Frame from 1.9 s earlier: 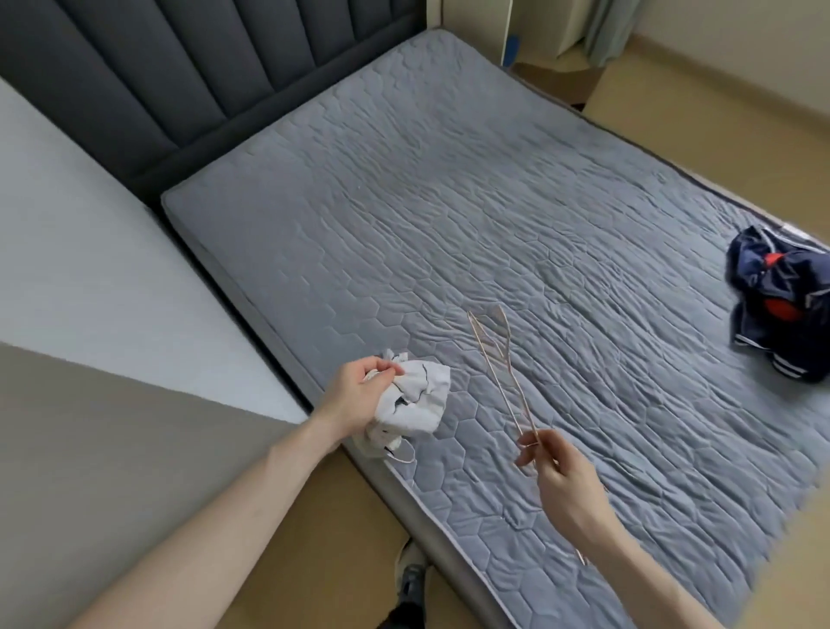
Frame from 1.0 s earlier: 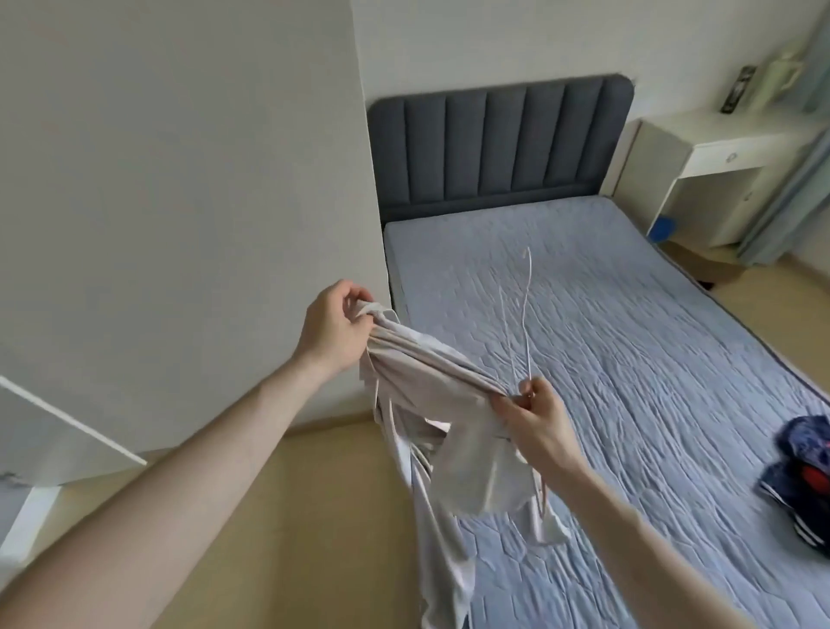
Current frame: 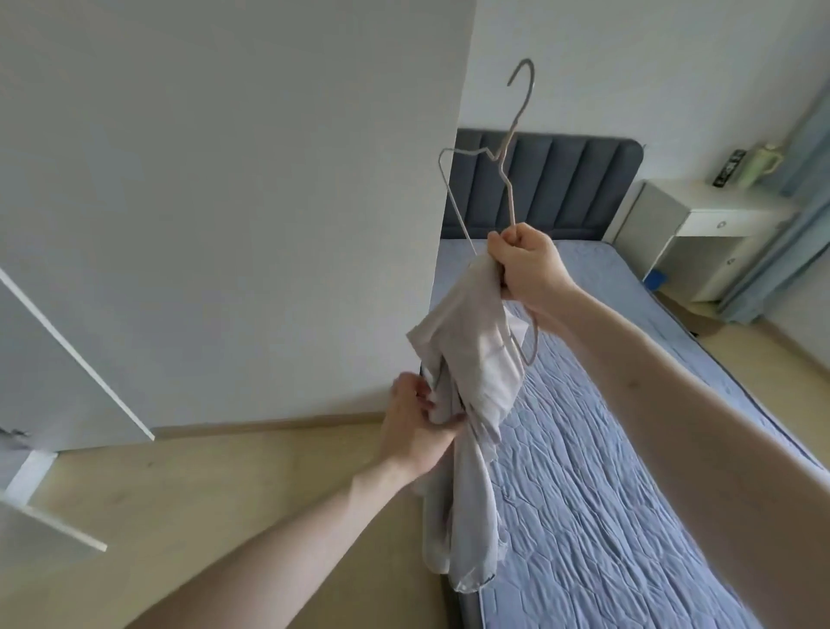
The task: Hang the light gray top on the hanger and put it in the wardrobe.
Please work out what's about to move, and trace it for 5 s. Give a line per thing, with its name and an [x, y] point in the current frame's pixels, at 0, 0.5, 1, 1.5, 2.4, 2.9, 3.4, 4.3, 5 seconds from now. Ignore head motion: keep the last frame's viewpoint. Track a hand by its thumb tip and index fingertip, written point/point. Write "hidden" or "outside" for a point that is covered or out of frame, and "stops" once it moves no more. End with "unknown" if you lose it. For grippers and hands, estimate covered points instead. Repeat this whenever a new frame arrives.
light gray top: [471, 389] [461, 422] [358, 384] [345, 414] [370, 401] [375, 444] [382, 428] [373, 452] [397, 412]
pink wire hanger: [490, 208] [476, 273] [586, 312] [489, 279] [500, 283] [546, 283] [453, 290] [449, 319] [476, 277]
left hand: [468, 422]/[434, 393] [433, 344]/[448, 351] [382, 207]/[357, 233] [366, 300]/[333, 281] [405, 262]/[393, 269] [303, 389]/[278, 393] [383, 296]/[376, 296] [411, 280]/[423, 276] [452, 513]/[400, 495]
right hand: [491, 235]/[509, 250] [488, 292]/[512, 309] [534, 339]/[564, 343] [466, 324]/[475, 320] [435, 354]/[476, 331] [509, 324]/[518, 330] [435, 348]/[454, 336] [395, 385]/[427, 364] [444, 308]/[438, 298]

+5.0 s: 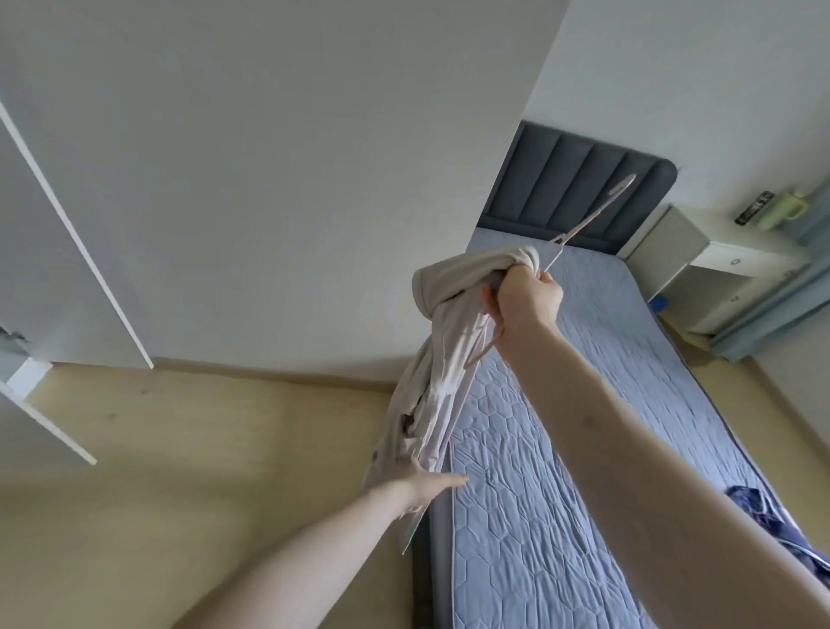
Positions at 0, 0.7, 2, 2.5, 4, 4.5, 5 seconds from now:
light gray top: [438, 376] [403, 364] [414, 346] [382, 333] [253, 301] [312, 270] [360, 298]
pink wire hanger: [551, 259] [577, 315] [531, 202] [594, 219] [429, 302] [418, 254] [440, 262]
left hand: [472, 477]/[415, 456] [366, 250]/[361, 258] [246, 174]/[246, 198] [286, 200]/[301, 215] [281, 112]/[292, 119] outside/[353, 9] [511, 33]/[541, 43]
right hand: [511, 284]/[509, 273] [528, 353]/[540, 349] [532, 251]/[547, 269] [566, 242]/[591, 258] [506, 300]/[486, 323] [493, 259]/[473, 279] [490, 289]/[488, 334]

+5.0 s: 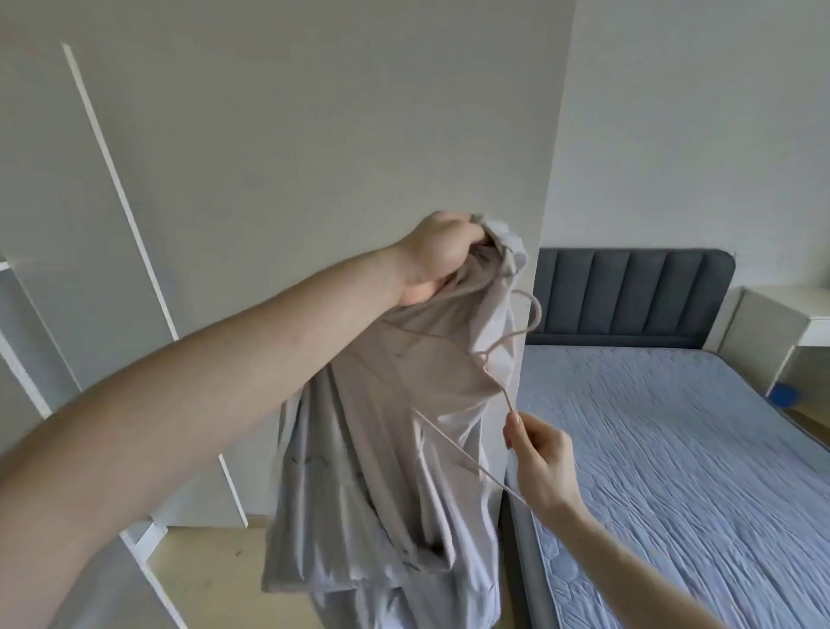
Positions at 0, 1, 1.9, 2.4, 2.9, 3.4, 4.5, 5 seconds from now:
light gray top: [402, 434] [408, 399] [400, 433] [400, 415] [395, 419] [327, 464] outside outside
pink wire hanger: [467, 396] [489, 325] [416, 345] [407, 299] [375, 306] [271, 372] outside outside
left hand: [476, 246]/[497, 247] [390, 262]/[359, 276] [320, 296]/[302, 309] [303, 291]/[290, 307] [353, 298]/[340, 305] [182, 420]/[173, 365] outside outside
right hand: [512, 413]/[521, 454] [491, 423]/[505, 431] [550, 276]/[545, 281] [471, 322]/[466, 302] [463, 330]/[497, 340] [366, 381]/[403, 397] outside outside

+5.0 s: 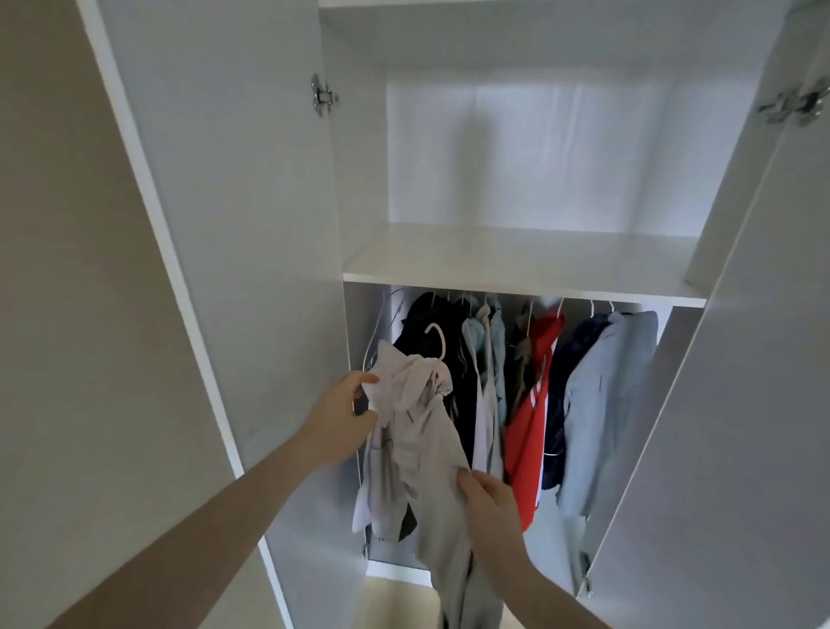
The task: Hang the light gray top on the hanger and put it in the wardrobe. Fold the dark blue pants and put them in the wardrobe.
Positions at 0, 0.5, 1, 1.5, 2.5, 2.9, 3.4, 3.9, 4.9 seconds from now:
light gray top: [421, 473] [381, 456] [378, 422] [389, 385] [396, 387] [395, 382] [393, 385] [381, 379] hidden
pink wire hanger: [431, 396] [387, 367] [377, 329] [393, 301] hidden hidden hidden [387, 304] hidden
left hand: [369, 414]/[378, 383] [368, 377]/[374, 364] [337, 358]/[350, 340] [363, 303]/[376, 265] [360, 296]/[380, 268] [361, 297]/[380, 269] [381, 328]/[382, 286] [373, 500]/[404, 470] unknown
right hand: [460, 476]/[481, 503] [427, 441]/[419, 464] [400, 388]/[397, 398] [405, 341]/[398, 350] [410, 330]/[409, 338] [406, 339]/[408, 341] [407, 380]/[419, 363] [445, 508]/[451, 479] unknown

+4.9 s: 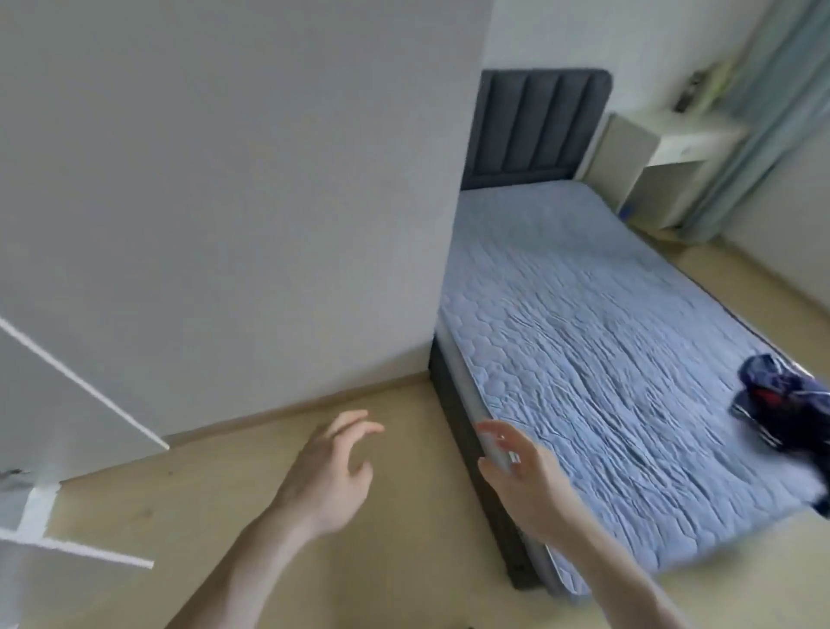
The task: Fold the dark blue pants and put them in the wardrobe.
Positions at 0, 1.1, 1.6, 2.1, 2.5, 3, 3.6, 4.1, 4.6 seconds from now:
dark blue pants with white stripes: [787, 409] [787, 409] [787, 409] [787, 409] [787, 409] [829, 409] outside outside [820, 355]
left hand: [360, 466]/[379, 430] outside outside outside outside outside outside outside outside
right hand: [482, 461]/[473, 426] outside outside outside outside outside outside outside outside

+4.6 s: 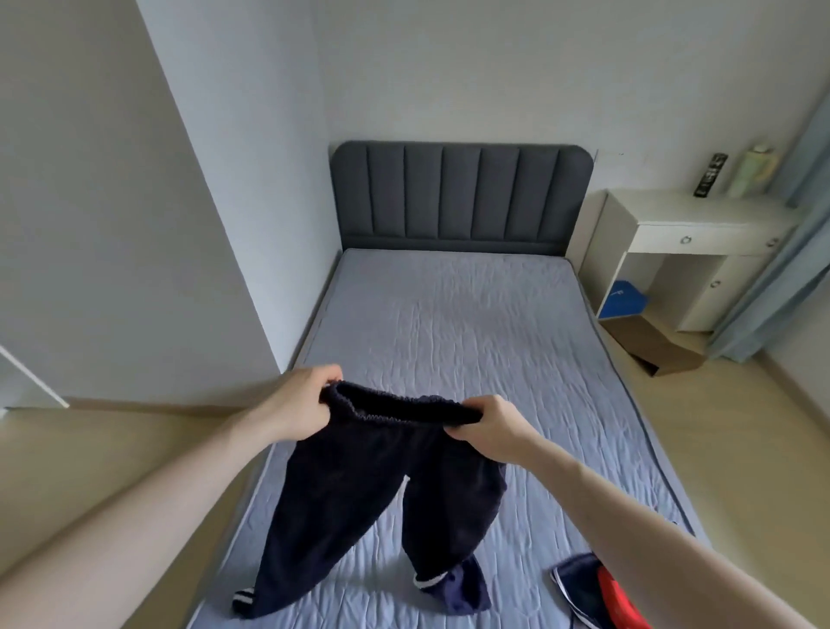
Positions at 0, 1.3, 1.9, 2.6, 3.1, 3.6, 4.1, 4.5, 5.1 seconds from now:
dark blue pants with white stripes: [389, 473] [375, 287] [381, 486] [389, 535] [404, 525] [413, 525] [407, 521] [413, 509] [432, 507]
left hand: [316, 406]/[332, 400] [316, 234]/[313, 235] [337, 559]/[328, 565] outside [415, 625]/outside [406, 577]/[421, 560] [380, 452]/[356, 446] [385, 426]/[380, 429] [456, 443]/[446, 437]
right hand: [451, 428]/[462, 434] [430, 246]/[422, 235] [417, 554]/[413, 542] outside outside [468, 625]/[460, 614] [407, 523]/[417, 515] [421, 525]/[419, 529] [449, 541]/[451, 538]

